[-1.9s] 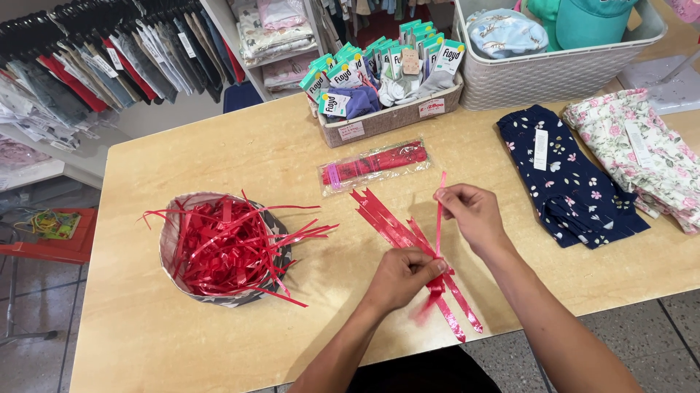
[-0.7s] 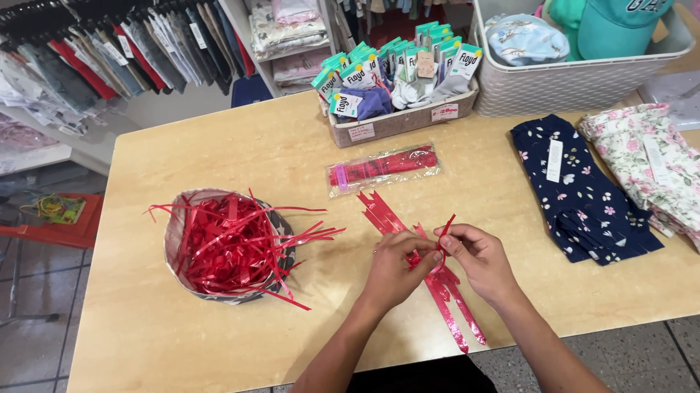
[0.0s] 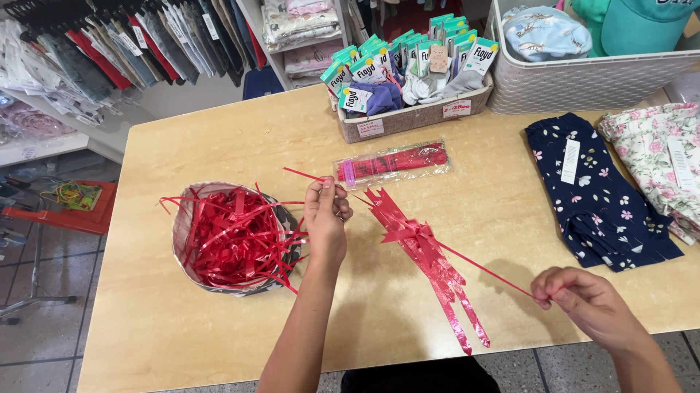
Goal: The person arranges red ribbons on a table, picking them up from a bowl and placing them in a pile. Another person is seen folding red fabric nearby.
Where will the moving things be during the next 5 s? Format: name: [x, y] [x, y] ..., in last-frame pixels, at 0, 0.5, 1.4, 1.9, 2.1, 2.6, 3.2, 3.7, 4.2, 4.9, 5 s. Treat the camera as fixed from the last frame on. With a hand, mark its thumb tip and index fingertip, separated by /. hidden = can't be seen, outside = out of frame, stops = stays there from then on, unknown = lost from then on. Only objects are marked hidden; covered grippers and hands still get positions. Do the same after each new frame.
red pull-bow ribbon: [416, 233] [454, 267] [423, 273] [422, 273] [424, 259] [416, 266] [401, 274] [365, 289] [289, 322] [195, 258] [207, 250]
left hand: [329, 181]/[331, 188] [444, 240]/[444, 242] [447, 262]/[440, 259] [445, 248]/[442, 243] [439, 239]/[437, 232] [414, 240]/[431, 240] [393, 238]/[401, 245] [267, 257]/[284, 264] [188, 331]/[201, 341] [114, 296]/[128, 308] [140, 262]/[150, 265]
right hand: [555, 292]/[547, 296] [467, 293]/[469, 287] [447, 246]/[442, 256] [452, 241]/[436, 248] [454, 247]/[458, 230] [431, 263]/[432, 258] [423, 276]/[422, 268] [436, 301]/[433, 303] [413, 253]/[418, 266] [284, 224]/[306, 233] [260, 206]/[278, 213]

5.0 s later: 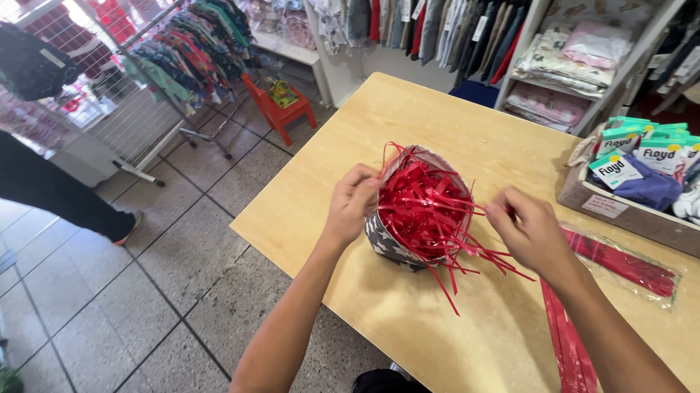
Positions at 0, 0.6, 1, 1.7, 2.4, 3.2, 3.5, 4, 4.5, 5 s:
red pull-bow ribbon: hidden hidden hidden [567, 383] [515, 365] [429, 360] [416, 382] outside outside outside
bunch of flat red ribbon strips: [569, 344] [569, 335] [584, 362] [610, 368] [585, 347] stops
left hand: [376, 180]/[379, 187] [392, 232]/[389, 211] [554, 373]/[566, 381] outside outside [420, 333]/[434, 334] [424, 369]/[428, 367] outside outside outside
right hand: [491, 206]/[499, 222] [572, 339]/[598, 323] [589, 384]/[593, 379] outside/[631, 386] outside unknown

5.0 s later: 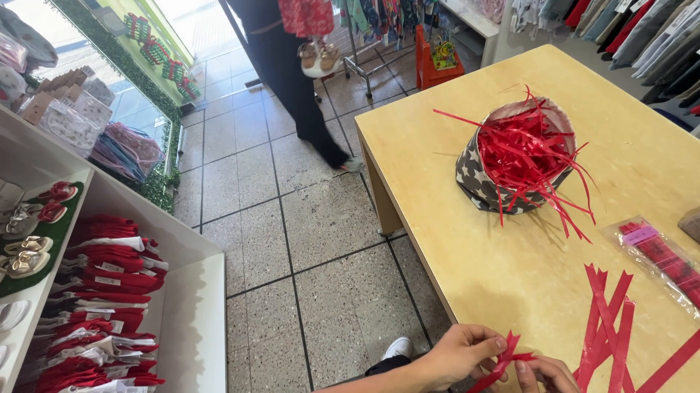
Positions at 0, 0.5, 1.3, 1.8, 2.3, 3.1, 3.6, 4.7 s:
red pull-bow ribbon: [505, 358] [524, 361] [508, 379] [511, 362] [518, 324] [486, 297] [503, 299] [555, 333]
left hand: [507, 341]/[509, 348] [528, 347]/[540, 350] [533, 365]/[528, 360] [532, 341]/[535, 338] [529, 314]/[529, 313] [499, 283]/[497, 284] [506, 291]/[500, 289] [577, 312]/[569, 318]
right hand: [519, 360]/[522, 360] [541, 366]/[540, 365] [537, 366]/[536, 358] [546, 357]/[545, 348] [536, 325]/[539, 318] [517, 302]/[515, 299] [519, 299]/[517, 293] [568, 354]/[561, 349]

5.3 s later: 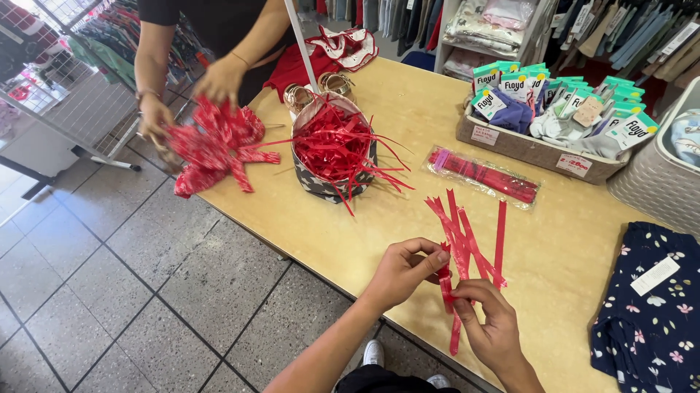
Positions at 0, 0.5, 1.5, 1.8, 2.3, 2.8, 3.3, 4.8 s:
red pull-bow ribbon: [445, 282] [469, 288] [456, 293] [453, 294] [456, 296] [463, 308] [464, 304] [461, 290]
left hand: [446, 256]/[447, 259] [466, 295]/[468, 281] [466, 269]/[465, 269] [465, 279]/[464, 277] [473, 301]/[467, 278] [468, 305]/[471, 286] [460, 286]/[462, 270] [464, 271]/[460, 270]
right hand: [460, 299]/[453, 295] [476, 289]/[475, 285] [471, 305]/[465, 297] [473, 282]/[473, 277] [472, 282]/[471, 278] [473, 282]/[473, 272] [461, 301]/[462, 291] [464, 283]/[459, 282]

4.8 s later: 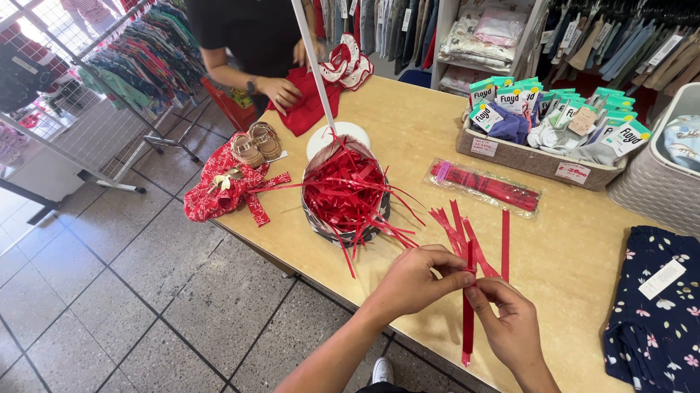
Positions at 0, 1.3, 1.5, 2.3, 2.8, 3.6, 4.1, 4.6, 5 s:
red pull-bow ribbon: [469, 297] [485, 302] [484, 303] [480, 306] [435, 320] [417, 338] [421, 340] [451, 326] [472, 315]
left hand: [471, 277]/[467, 277] [490, 280]/[487, 277] [489, 281]/[488, 280] [489, 288]/[487, 273] [447, 287]/[457, 288] [432, 321]/[438, 327] [438, 328]/[439, 334] [465, 306]/[470, 314] [480, 287]/[481, 297]
right hand: [471, 291]/[467, 290] [487, 292]/[473, 294] [486, 292]/[471, 297] [481, 298]/[467, 288] [441, 304]/[429, 318] [455, 332]/[448, 316] [443, 324]/[442, 318] [468, 297]/[462, 294] [476, 276]/[474, 280]

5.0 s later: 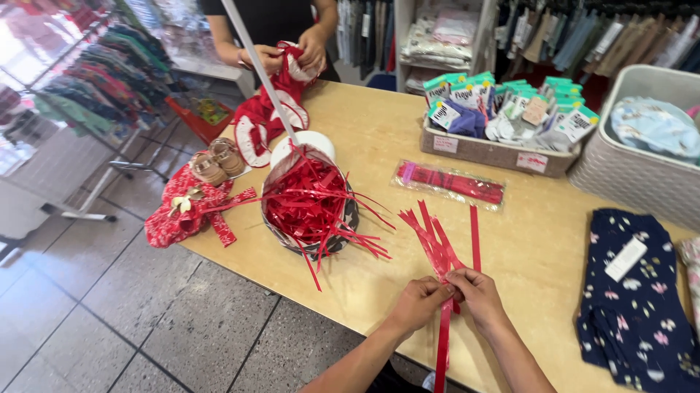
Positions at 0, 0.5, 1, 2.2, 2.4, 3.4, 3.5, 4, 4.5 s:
red pull-bow ribbon: [446, 317] [442, 301] [442, 294] [451, 294] [452, 297] [460, 309] [461, 310] [450, 287] [478, 281]
left hand: [451, 286]/[453, 297] [442, 267]/[439, 282] [443, 263]/[445, 273] [456, 278]/[456, 287] [458, 281]/[460, 289] [466, 303]/[462, 316] [468, 303]/[463, 316] [466, 300]/[445, 268] [475, 266]/[474, 261]
right hand: [448, 275]/[446, 280] [437, 255]/[437, 262] [438, 252]/[435, 256] [446, 237]/[447, 241] [450, 234]/[450, 237] [473, 206]/[472, 207] [475, 204]/[475, 204] [488, 226]/[487, 219] [483, 244]/[483, 233]

